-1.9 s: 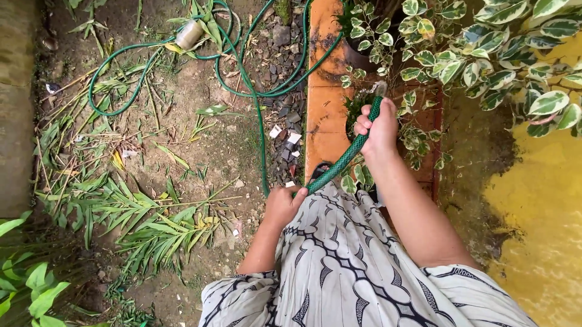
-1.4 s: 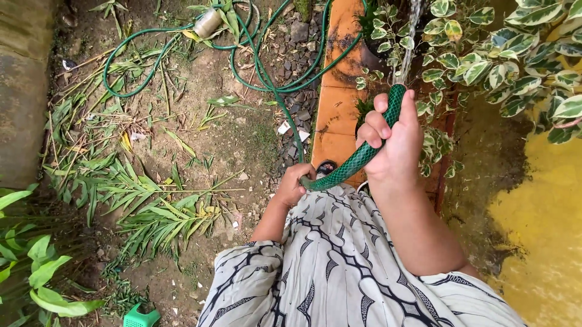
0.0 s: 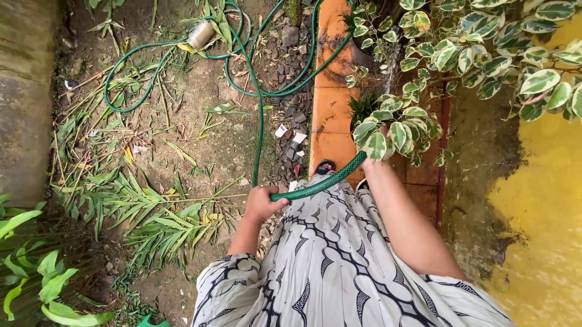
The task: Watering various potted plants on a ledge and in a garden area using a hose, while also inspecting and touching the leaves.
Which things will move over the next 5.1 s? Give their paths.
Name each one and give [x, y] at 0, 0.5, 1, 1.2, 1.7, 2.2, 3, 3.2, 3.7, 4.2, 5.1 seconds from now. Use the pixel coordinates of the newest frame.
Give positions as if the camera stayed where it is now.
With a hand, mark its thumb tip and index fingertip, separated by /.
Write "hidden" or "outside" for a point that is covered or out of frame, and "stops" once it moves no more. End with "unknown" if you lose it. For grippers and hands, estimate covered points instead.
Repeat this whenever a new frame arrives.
green garden hose: [318, 186] [313, 189] [315, 196] [318, 194] [324, 192] [334, 184] [283, 134] [279, 138] [278, 150] [292, 153] [282, 165]
left hand: [289, 200]/[275, 200] [289, 203]/[276, 203] [292, 204]/[276, 204] [287, 202]/[272, 200] [293, 201]/[276, 197] [300, 186]/[284, 179] [252, 136]/[241, 134] [247, 137]/[239, 135] [288, 102]/[286, 107] [418, 41]/[406, 25] [407, 39]/[402, 47]
right hand: [376, 129]/[372, 133] [373, 136]/[370, 140] [375, 147]/[371, 151] [377, 151]/[372, 156] [381, 152]/[377, 157] [397, 144]/[386, 150] [357, 108]/[347, 108] [352, 108]/[342, 110] [352, 131]/[346, 131] [356, 138]/[350, 137] [342, 156]/[336, 157]

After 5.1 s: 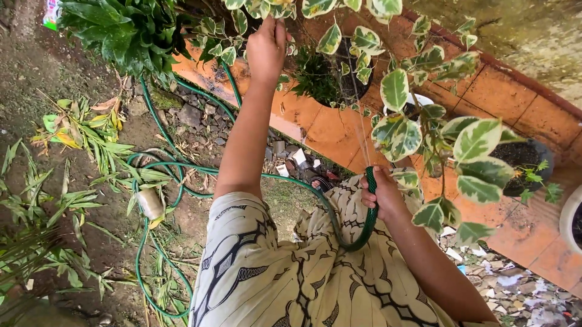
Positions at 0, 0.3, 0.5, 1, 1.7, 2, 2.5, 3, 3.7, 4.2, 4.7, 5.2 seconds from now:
green garden hose: [353, 246] [352, 251] [348, 248] [340, 234] [353, 218] [359, 223] [354, 223] [348, 225] [404, 268] [421, 288] [436, 294] [460, 301]
yellowed variegated leaf: [277, 7] [263, 20] [235, 94] hidden hidden hidden hidden hidden hidden hidden hidden hidden
left hand: [278, 23]/[283, 33] [260, 23]/[266, 19] [239, 93]/[242, 90] [314, 199]/[316, 193] [348, 237]/[335, 246] [354, 241]/[337, 249] [346, 242]/[331, 247] [325, 244]/[315, 244] [385, 288]/[369, 293] [430, 326]/[404, 323] outside outside
right hand: [375, 166]/[373, 173] [374, 171]/[371, 173] [375, 172]/[374, 174] [383, 172]/[376, 176] [389, 176]/[383, 177] [397, 186]/[391, 185] [392, 189]/[386, 190] [389, 189]/[383, 191] [444, 215]/[440, 220] [437, 231]/[434, 234] [447, 246]/[446, 249] [473, 271]/[475, 270]

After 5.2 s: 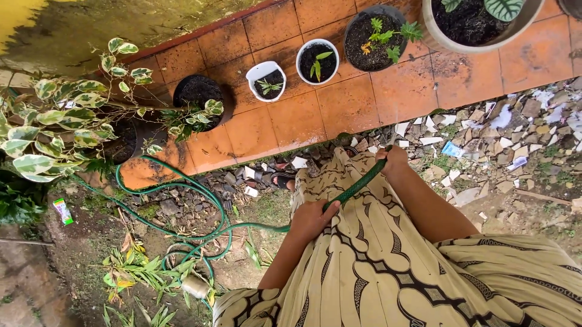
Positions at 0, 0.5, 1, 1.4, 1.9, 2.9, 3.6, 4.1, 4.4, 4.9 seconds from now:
left hand: [338, 202]/[328, 213] [337, 209]/[327, 227] [339, 213]/[327, 229] [341, 213]/[329, 230] [341, 214]/[330, 229] [339, 215]/[330, 230] [342, 216]/[332, 230] stops
right hand: [392, 148]/[388, 147] [370, 144]/[372, 149] [372, 145]/[368, 148] [364, 145]/[365, 149] [358, 138]/[358, 143] [353, 139]/[350, 144] [358, 141]/[355, 147] [358, 136]/[355, 142] [365, 139]/[361, 144] [366, 140]/[361, 145]

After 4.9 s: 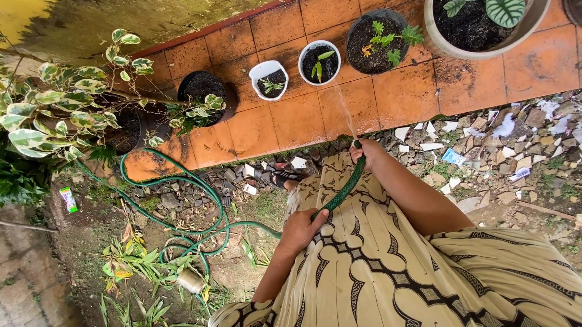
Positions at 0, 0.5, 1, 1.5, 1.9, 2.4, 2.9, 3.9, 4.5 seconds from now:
right hand: [361, 141]/[356, 146] [382, 142]/[375, 146] [380, 140]/[372, 141] [372, 138]/[365, 138] [368, 141]/[361, 143] [373, 142]/[365, 143] [371, 140]/[364, 141] [383, 142]/[376, 144] [387, 138]/[377, 140]

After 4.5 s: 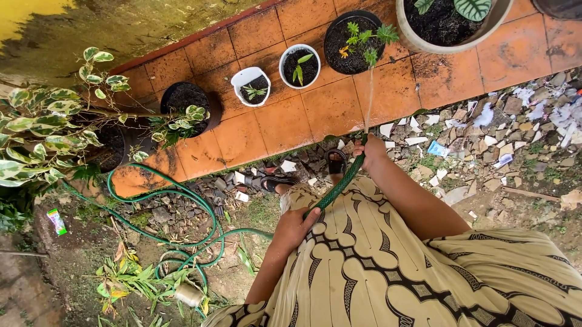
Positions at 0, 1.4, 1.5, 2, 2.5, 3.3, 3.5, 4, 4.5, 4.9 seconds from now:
green garden hose: [343, 183] [317, 198] [309, 201] [282, 209] [255, 216] [222, 215] [221, 215] [218, 214] [212, 217] [186, 221]
left hand: [320, 207]/[312, 224] [303, 232]/[304, 250] [302, 238]/[303, 255] [269, 247]/[276, 262] [227, 256]/[238, 267] [183, 262]/[199, 271] [179, 261]/[196, 269] [176, 260]/[194, 266] [171, 262]/[188, 269] [166, 264]/[182, 270]
right hand: [370, 137]/[361, 138] [307, 141]/[307, 148] [287, 145]/[287, 154] [255, 159]/[259, 165] [243, 164]/[246, 172] [224, 162]/[223, 170] [229, 162]/[227, 170] [229, 160]/[227, 166] [217, 164]/[216, 172] [174, 162]/[175, 165]

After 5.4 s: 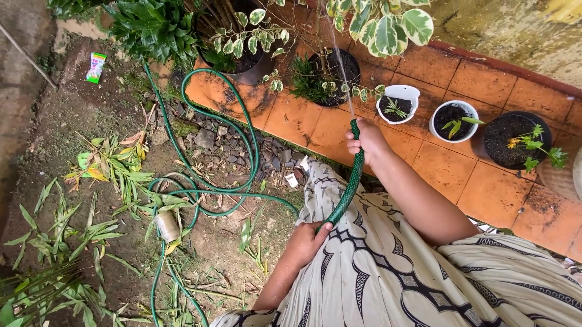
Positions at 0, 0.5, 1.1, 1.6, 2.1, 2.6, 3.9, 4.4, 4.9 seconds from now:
green garden hose: [349, 191] [347, 195] [344, 198] [344, 196] [357, 199] [418, 213] [533, 262] [450, 244] [438, 216]
left hand: [330, 224]/[324, 240] [326, 228]/[324, 244] [323, 235]/[323, 249] [329, 233]/[320, 249] [341, 234]/[330, 252] [390, 239]/[372, 244] [581, 288]/[549, 294] [356, 271]/[348, 268] [400, 246]/[396, 247]
right hand: [360, 119]/[355, 119] [363, 126]/[358, 125] [358, 127]/[354, 126] [356, 111]/[350, 118] [366, 137]/[362, 137] [479, 167]/[475, 167] outside/[564, 249] [524, 151]/[534, 161] [500, 145]/[515, 154]

